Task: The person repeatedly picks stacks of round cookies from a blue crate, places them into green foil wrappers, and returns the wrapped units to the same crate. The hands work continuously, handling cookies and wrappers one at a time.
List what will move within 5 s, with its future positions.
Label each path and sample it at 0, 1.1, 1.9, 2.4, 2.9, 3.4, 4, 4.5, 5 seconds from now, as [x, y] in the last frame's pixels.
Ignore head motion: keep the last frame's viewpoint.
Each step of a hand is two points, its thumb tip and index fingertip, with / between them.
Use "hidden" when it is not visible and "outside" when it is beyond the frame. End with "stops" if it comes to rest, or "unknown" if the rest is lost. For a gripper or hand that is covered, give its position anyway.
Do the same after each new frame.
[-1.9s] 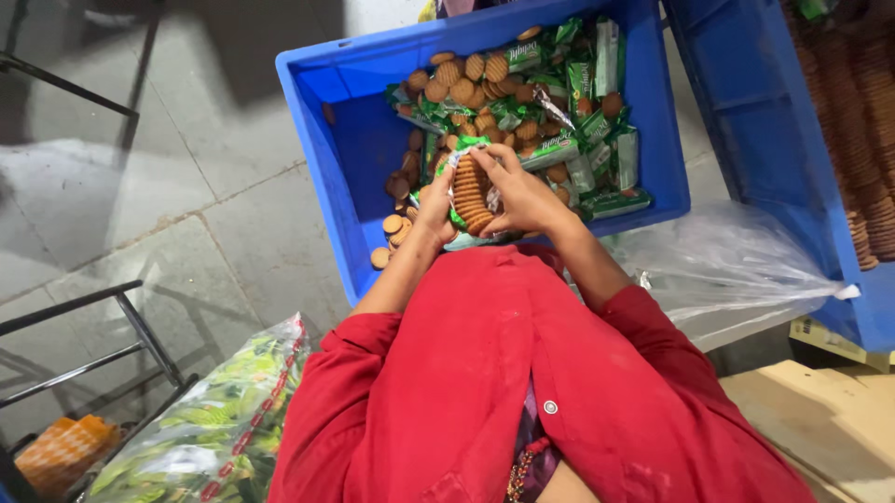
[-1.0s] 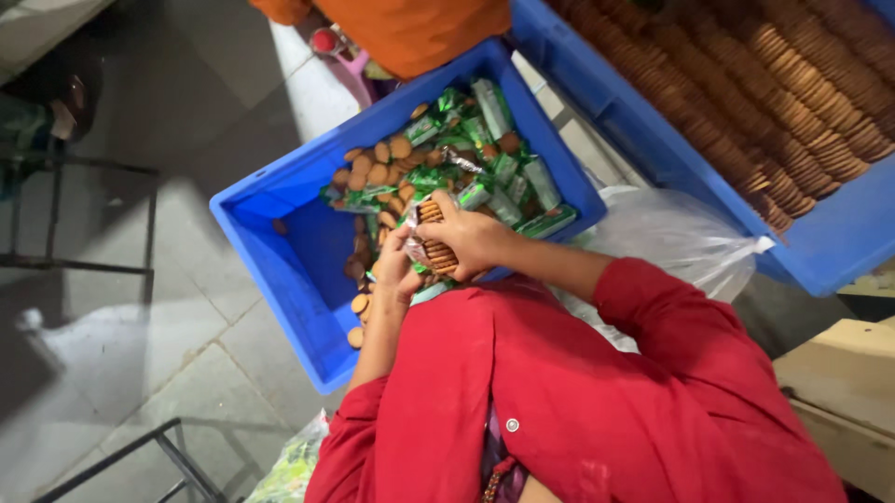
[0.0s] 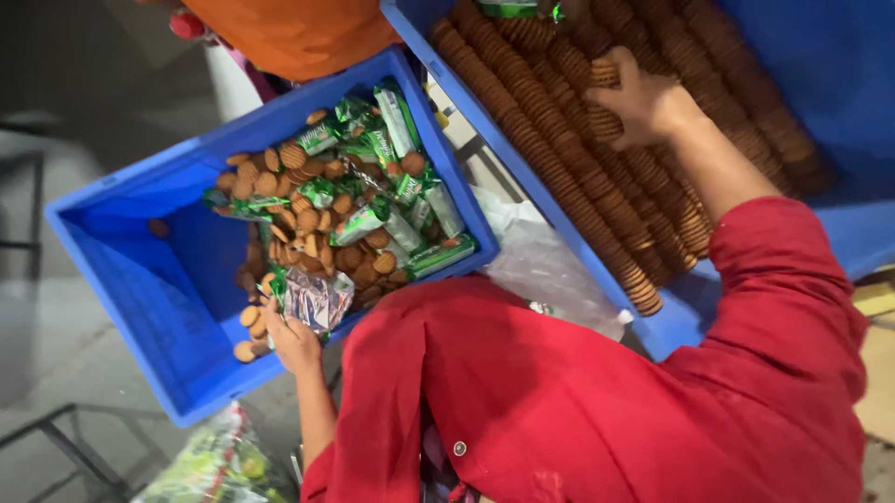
stack of round cookies: [604, 101] [584, 91] hidden hidden hidden hidden hidden hidden hidden
green foil wrapper: [316, 299] [333, 290] [332, 300] [318, 314] [211, 341] [299, 300] [592, 304] [556, 309] [527, 313]
left hand: [290, 318]/[272, 297] [307, 309]/[296, 294] [315, 314]/[302, 302] [304, 316]/[294, 306] [229, 340]/[222, 331] [305, 308]/[294, 298] [314, 321]/[299, 297] [299, 347]/[292, 329] [303, 347]/[283, 327]
right hand: [615, 150]/[584, 96] [612, 128]/[587, 58] [619, 107]/[574, 58] [601, 133]/[595, 70] [310, 294]/[295, 287] [318, 286]/[305, 278] [595, 309]/[612, 304] [559, 278]/[576, 264] [473, 337]/[485, 331]

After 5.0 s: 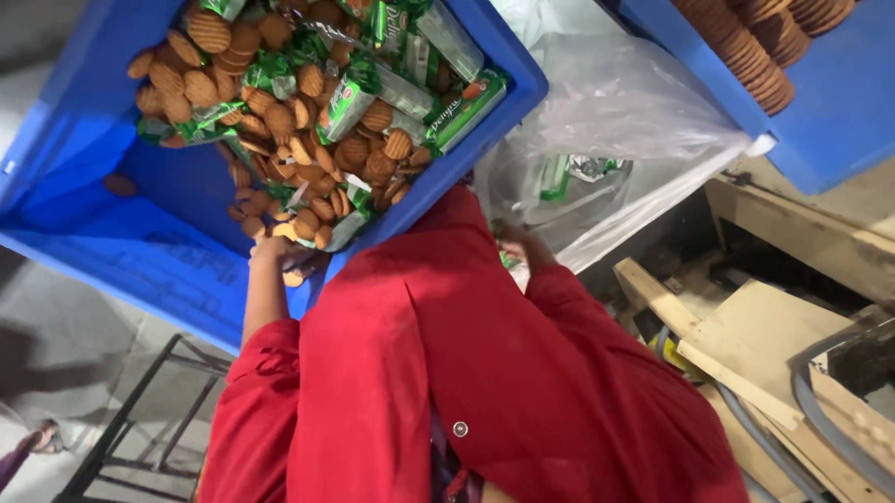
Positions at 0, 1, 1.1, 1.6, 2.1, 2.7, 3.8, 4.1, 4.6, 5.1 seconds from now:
green foil wrapper: hidden [250, 221] [250, 217] [251, 231] [270, 252] hidden hidden hidden hidden hidden
clear plastic bag: [608, 147] [608, 147] [608, 147] [608, 147] [608, 147] [555, 161] [555, 178] [572, 155] [587, 150] [594, 132]
left hand: [314, 253]/[288, 236] [262, 228]/[241, 202] [260, 232]/[245, 196] [285, 234]/[243, 196] [263, 242]/[261, 224] [293, 241]/[288, 240] [312, 225]/[311, 217] [310, 226]/[308, 218] [306, 224]/[305, 215] [312, 217]/[309, 208]
right hand: [494, 205]/[506, 195] [300, 236]/[253, 197] [271, 238]/[234, 201] [275, 231]/[260, 213] [257, 247]/[262, 232] [443, 211]/[454, 189] [479, 267]/[473, 265] [423, 223]/[417, 216] [489, 156]/[517, 144] [432, 72]/[441, 64]

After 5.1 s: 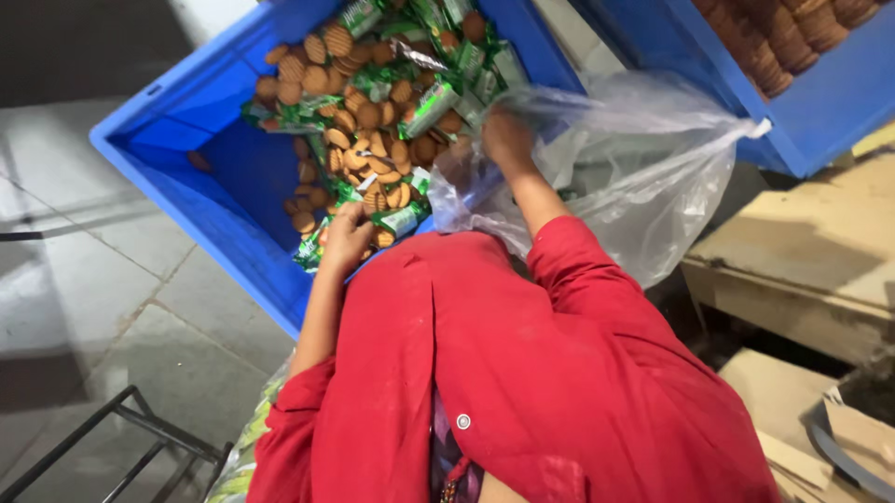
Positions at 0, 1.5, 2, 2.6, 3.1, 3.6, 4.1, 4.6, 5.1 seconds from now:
stack of round cookies: hidden [366, 188] [358, 181] [346, 167] [342, 154] [326, 149] [326, 152] [342, 161] [354, 178]
green foil wrapper: hidden [339, 167] [338, 138] [338, 142] [360, 129] [324, 113] [340, 123] [315, 150] [348, 201]
clear plastic bag: [629, 168] [595, 149] stops
left hand: [371, 224]/[369, 216] [350, 180]/[355, 178] [322, 171]/[329, 164] [316, 169]/[315, 156] [312, 133]/[337, 140] [292, 142]/[319, 124] [291, 144]/[316, 131] [301, 144]/[337, 128] [310, 149]/[353, 136]
right hand: [487, 117]/[495, 112] [358, 168]/[354, 161] [355, 157]/[359, 148] [331, 125]/[340, 130] [346, 96]/[354, 106] [338, 194]/[319, 176] [340, 150]/[310, 113] [371, 208]/[312, 122] [383, 210]/[321, 152]

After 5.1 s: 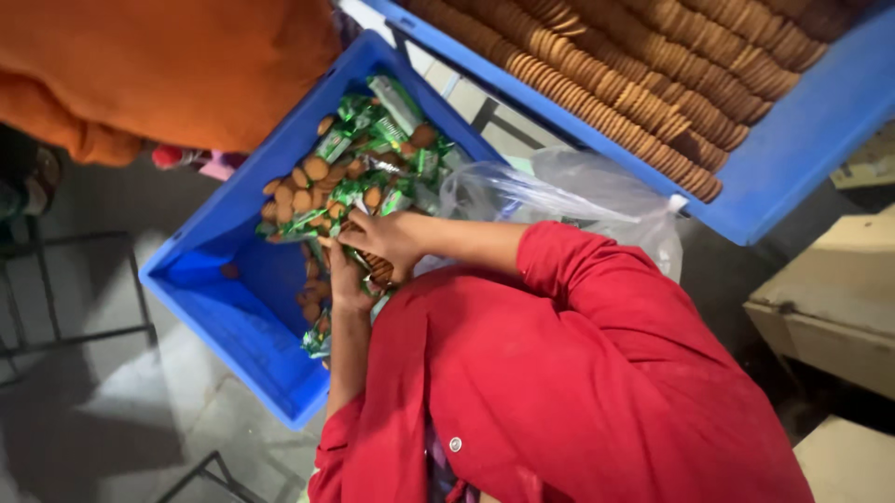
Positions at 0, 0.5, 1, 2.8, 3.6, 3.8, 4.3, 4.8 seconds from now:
stack of round cookies: [369, 258] [362, 250] [585, 46] hidden hidden hidden hidden hidden
green foil wrapper: [366, 279] [373, 280] [368, 279] [393, 282] [407, 289] [413, 299] [373, 339] [399, 299]
crumpled green and silver wrapper: [317, 340] [317, 340] [317, 340] [317, 340] [317, 340] [317, 340] [345, 342] [392, 298]
green foil wrapper: [409, 210] [409, 210] [409, 210] [409, 210] [409, 210] [409, 210] [418, 241] [419, 249]
left hand: [330, 238]/[367, 222] [311, 236]/[335, 216] [357, 281]/[349, 280] [394, 287]/[378, 287] [405, 297]/[381, 293] [408, 310]/[402, 302] [359, 346]/[348, 338] [413, 307]/[394, 288]
right hand: [395, 284]/[337, 240] [406, 271]/[356, 263] [607, 98]/[567, 44] unknown

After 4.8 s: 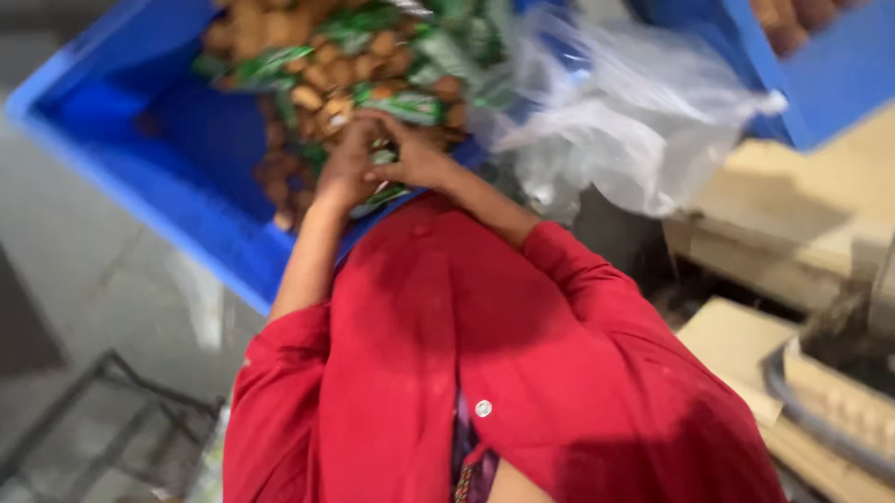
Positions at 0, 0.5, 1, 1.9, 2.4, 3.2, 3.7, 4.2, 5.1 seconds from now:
green foil wrapper: [380, 154] [640, 186] [569, 196] hidden hidden hidden hidden hidden hidden
crumpled green and silver wrapper: [380, 148] [646, 166] [565, 193] hidden hidden hidden hidden hidden hidden
clear plastic bag: [629, 119] [659, 178] [658, 170] stops
green foil wrapper: [403, 105] [403, 105] [403, 105] [385, 95] [379, 96] [363, 112] [381, 118] [395, 113] [402, 82]
left hand: [390, 169]/[375, 137] [554, 195]/[569, 181] [466, 136]/[472, 119] [385, 139]/[376, 85] [402, 129]/[355, 68] [395, 131]/[384, 93] [380, 116]/[389, 92] [380, 115]/[377, 93] [386, 100]/[389, 100]
right hand: [370, 182]/[368, 113] [659, 185]/[668, 183] [577, 180]/[594, 161] [403, 131]/[393, 77] [402, 121]/[383, 93] [382, 134]/[384, 127] [396, 133]/[395, 122] [396, 96]/[388, 82] [419, 67]/[416, 66]

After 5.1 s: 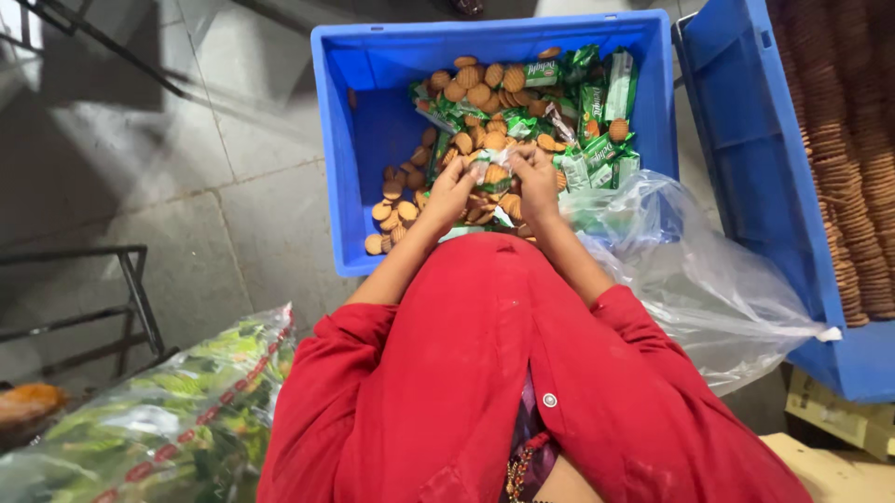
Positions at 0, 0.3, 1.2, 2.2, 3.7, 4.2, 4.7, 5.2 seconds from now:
green foil wrapper: [495, 165] [490, 156] [506, 158] [498, 180] [475, 173] [491, 168] [459, 178] [448, 202]
stack of round cookies: [495, 175] [501, 185] [507, 196] [499, 207] [493, 189] [507, 183] [499, 181] [814, 226]
left hand: [479, 172]/[481, 174] [489, 173]/[487, 169] [491, 185]/[497, 184] [479, 172]/[487, 175] [478, 151]/[496, 143] [496, 168]/[503, 131] [469, 142]/[493, 138] [447, 190]/[427, 156]
right hand: [512, 157]/[510, 157] [521, 159]/[519, 153] [513, 169]/[523, 170] [509, 162]/[513, 170] [502, 221]/[503, 144] [505, 232]/[500, 169] [515, 236]/[506, 188] [760, 281]/[802, 221]

